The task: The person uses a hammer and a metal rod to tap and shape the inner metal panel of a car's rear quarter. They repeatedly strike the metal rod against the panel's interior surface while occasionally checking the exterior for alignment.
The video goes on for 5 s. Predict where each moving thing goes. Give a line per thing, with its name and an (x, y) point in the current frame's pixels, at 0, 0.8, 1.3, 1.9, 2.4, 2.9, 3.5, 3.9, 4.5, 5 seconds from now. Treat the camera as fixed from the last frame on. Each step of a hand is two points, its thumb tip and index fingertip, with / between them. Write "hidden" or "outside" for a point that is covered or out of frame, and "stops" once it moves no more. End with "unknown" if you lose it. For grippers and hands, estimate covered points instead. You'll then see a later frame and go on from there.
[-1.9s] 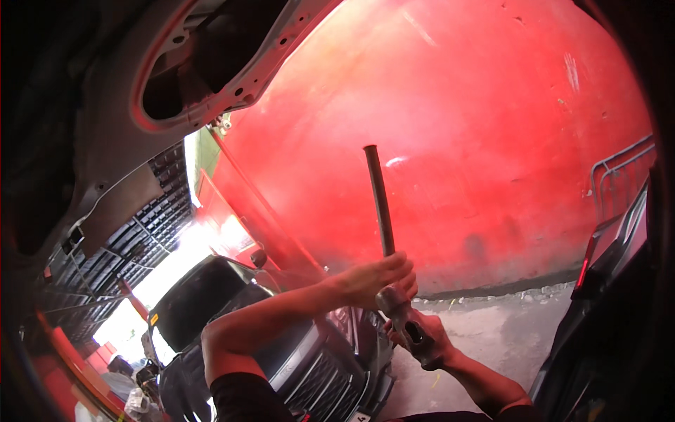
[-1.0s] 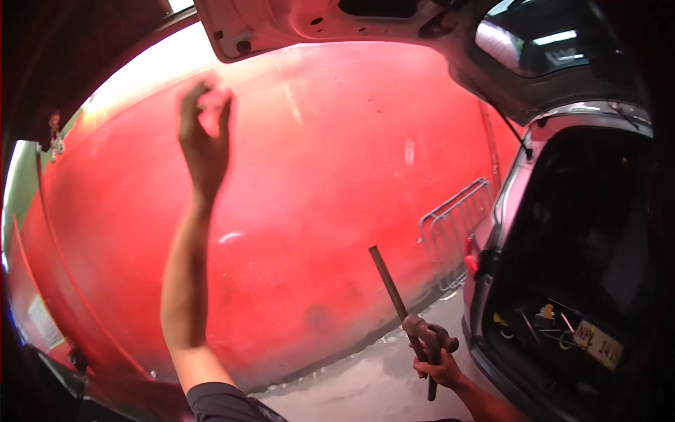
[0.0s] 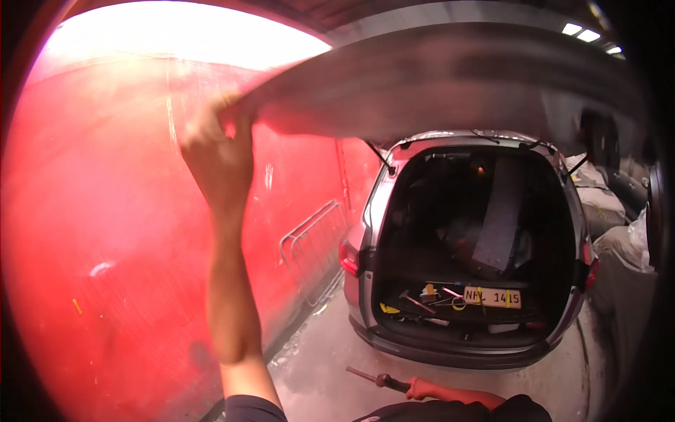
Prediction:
ball-peen hammer: (399, 386) (464, 413) (467, 411) (462, 414) hidden hidden (381, 384) (374, 346) (377, 314) (358, 311)
thick metal rod: (366, 376) hidden hidden hidden hidden hidden (350, 364) (334, 319) (318, 289) (300, 282)
silver car tailgate: (443, 84) (425, 243) (417, 242) (420, 241) (409, 240) (407, 234) (355, 118) (289, 62) (293, 39) (290, 21)
left hand: (250, 102)/(241, 97) (314, 307)/(304, 295) (302, 319)/(306, 295) (306, 310)/(296, 291) (312, 320)/(301, 277) (306, 265)/(301, 225) (217, 91)/(219, 86) (136, 52)/(135, 39) (141, 40)/(149, 46) (165, 21)/(162, 28)
right hand: (407, 398)/(407, 394) (419, 418)/(420, 415) (421, 421)/(423, 418) (420, 421)/(422, 419) (421, 420)/(423, 418) outside/(420, 420) (385, 398)/(387, 392) (382, 363)/(384, 361) (381, 330)/(373, 318) (360, 326)/(351, 318)

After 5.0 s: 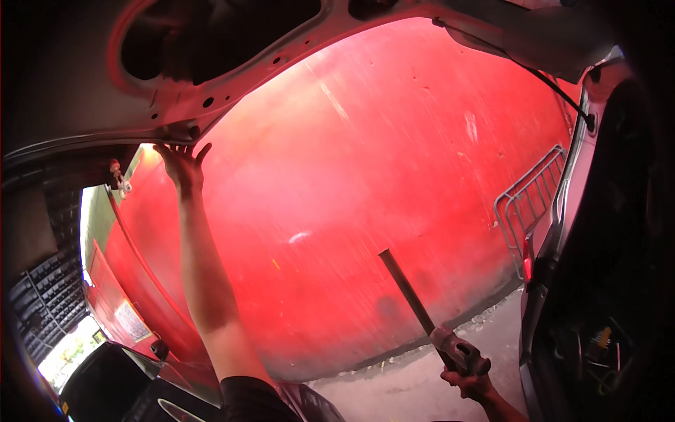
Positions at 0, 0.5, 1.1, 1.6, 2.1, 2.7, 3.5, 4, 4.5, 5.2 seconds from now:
ball-peen hammer: (462, 354) (467, 340) (456, 356) (444, 366) (432, 377) (443, 368) (541, 391) hidden hidden hidden
thick metal rod: (409, 295) (404, 291) (384, 309) (368, 317) (354, 332) (378, 306) (533, 332) (581, 321) (588, 327) (592, 323)
silver car tailgate: (200, 53) (171, 45) outside stops
left hand: (153, 144)/(172, 126) (152, 136)/(176, 129) (286, 218)/(291, 208) (395, 330)/(392, 319) (221, 176)/(205, 132) (294, 232)/(286, 206) (533, 340)/(532, 339) (583, 322)/(582, 324) (583, 326)/(584, 319) unknown
right hand: (444, 375)/(449, 358) (457, 364)/(458, 355) (448, 382)/(444, 360) (441, 393)/(429, 368) (428, 403)/(424, 390) (448, 380)/(430, 359) (535, 402)/(544, 381) unknown

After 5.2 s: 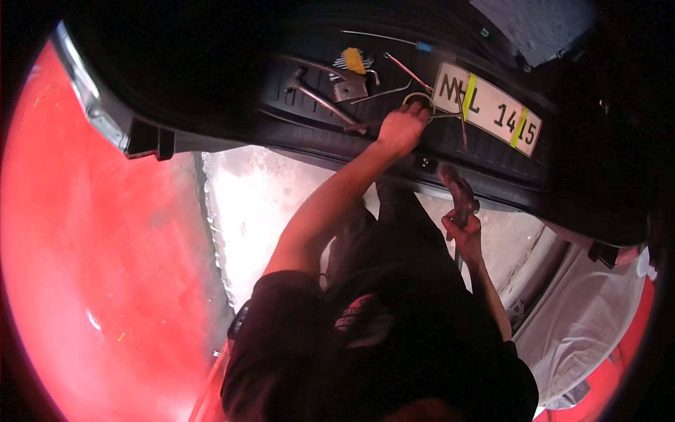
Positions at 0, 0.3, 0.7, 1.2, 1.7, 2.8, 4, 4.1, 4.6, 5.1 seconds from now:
ball-peen hammer: (461, 200) (444, 199) (317, 205) (182, 358) (153, 409) (165, 384) (178, 402) (177, 402) outside outside
T-handle socket wrench: (403, 121) (325, 162) (223, 272) (168, 405) outside hidden hidden hidden hidden hidden
left hand: (415, 133)/(421, 118) (331, 167)/(331, 157) (231, 268)/(231, 262) (175, 393)/(164, 396) outside unknown
right hand: (445, 219)/(448, 219) (430, 217)/(433, 215) (321, 238)/(309, 217) (196, 373)/(184, 368) outside (191, 405)/(184, 405) outside outside outside outside

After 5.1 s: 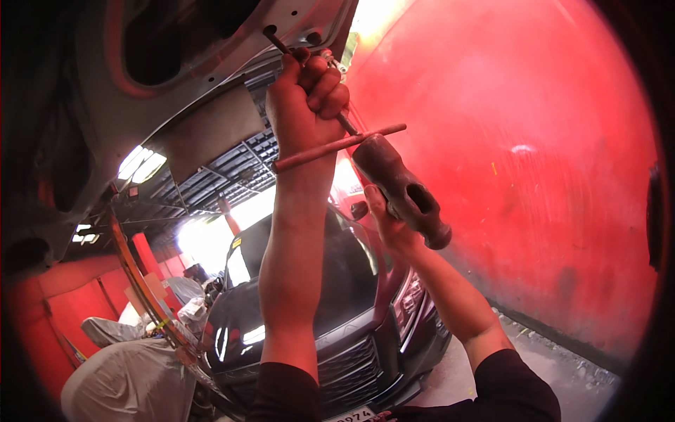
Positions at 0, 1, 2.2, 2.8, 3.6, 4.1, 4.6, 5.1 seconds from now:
ball-peen hammer: (401, 193) (395, 195) (452, 280) (454, 274) (392, 155) (436, 248) (492, 319) (460, 249)
T-handle socket wrench: (317, 92) (318, 87) (324, 93) (327, 81) (315, 63) (323, 75) (322, 73) (327, 81)
left hand: (288, 52)/(304, 53) (291, 45)/(304, 54) (294, 60)/(310, 58) (291, 41)/(299, 44) (285, 35)/(283, 41) (294, 37)/(297, 43) (295, 38)/(295, 46) (299, 45)/(308, 51)
right hand: (378, 198)/(377, 191) (364, 207)/(364, 202) (408, 251)/(411, 259) (406, 234)/(414, 244) (390, 184)/(396, 179) (408, 243)/(413, 227) (434, 264)/(419, 256) (429, 239)/(433, 223)

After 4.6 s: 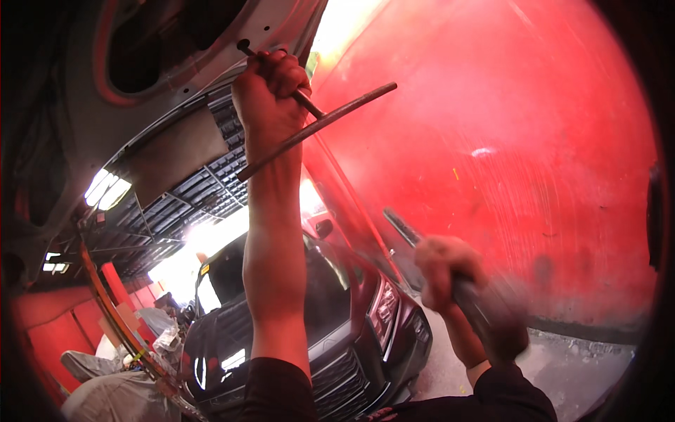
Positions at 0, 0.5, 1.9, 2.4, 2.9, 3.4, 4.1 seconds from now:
ball-peen hammer: (475, 301) (431, 245) (433, 269) (428, 264) (427, 261) (425, 222) (415, 248)
left hand: (262, 51)/(262, 58) (265, 58)/(274, 63) (260, 61)/(275, 60) (256, 64)/(270, 65) stops
right hand: (408, 256)/(392, 251) (399, 240)/(401, 223) (398, 259)/(411, 252) (397, 251)/(399, 241) (399, 252)/(399, 236) (395, 223)/(382, 202) (379, 230)/(380, 226)

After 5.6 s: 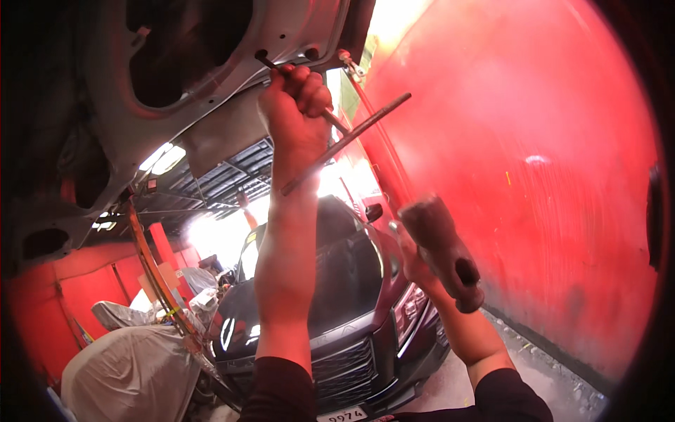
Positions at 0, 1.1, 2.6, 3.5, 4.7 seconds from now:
ball-peen hammer: (441, 253) (459, 214) (411, 189) (445, 258) (439, 210)
T-handle socket wrench: (309, 99) (306, 100) (311, 97) (321, 96) (323, 97)
right hand: (404, 235)/(407, 232) (427, 217)/(434, 223) (351, 172)/(358, 186) (381, 223)/(391, 235) (373, 179)/(378, 192)

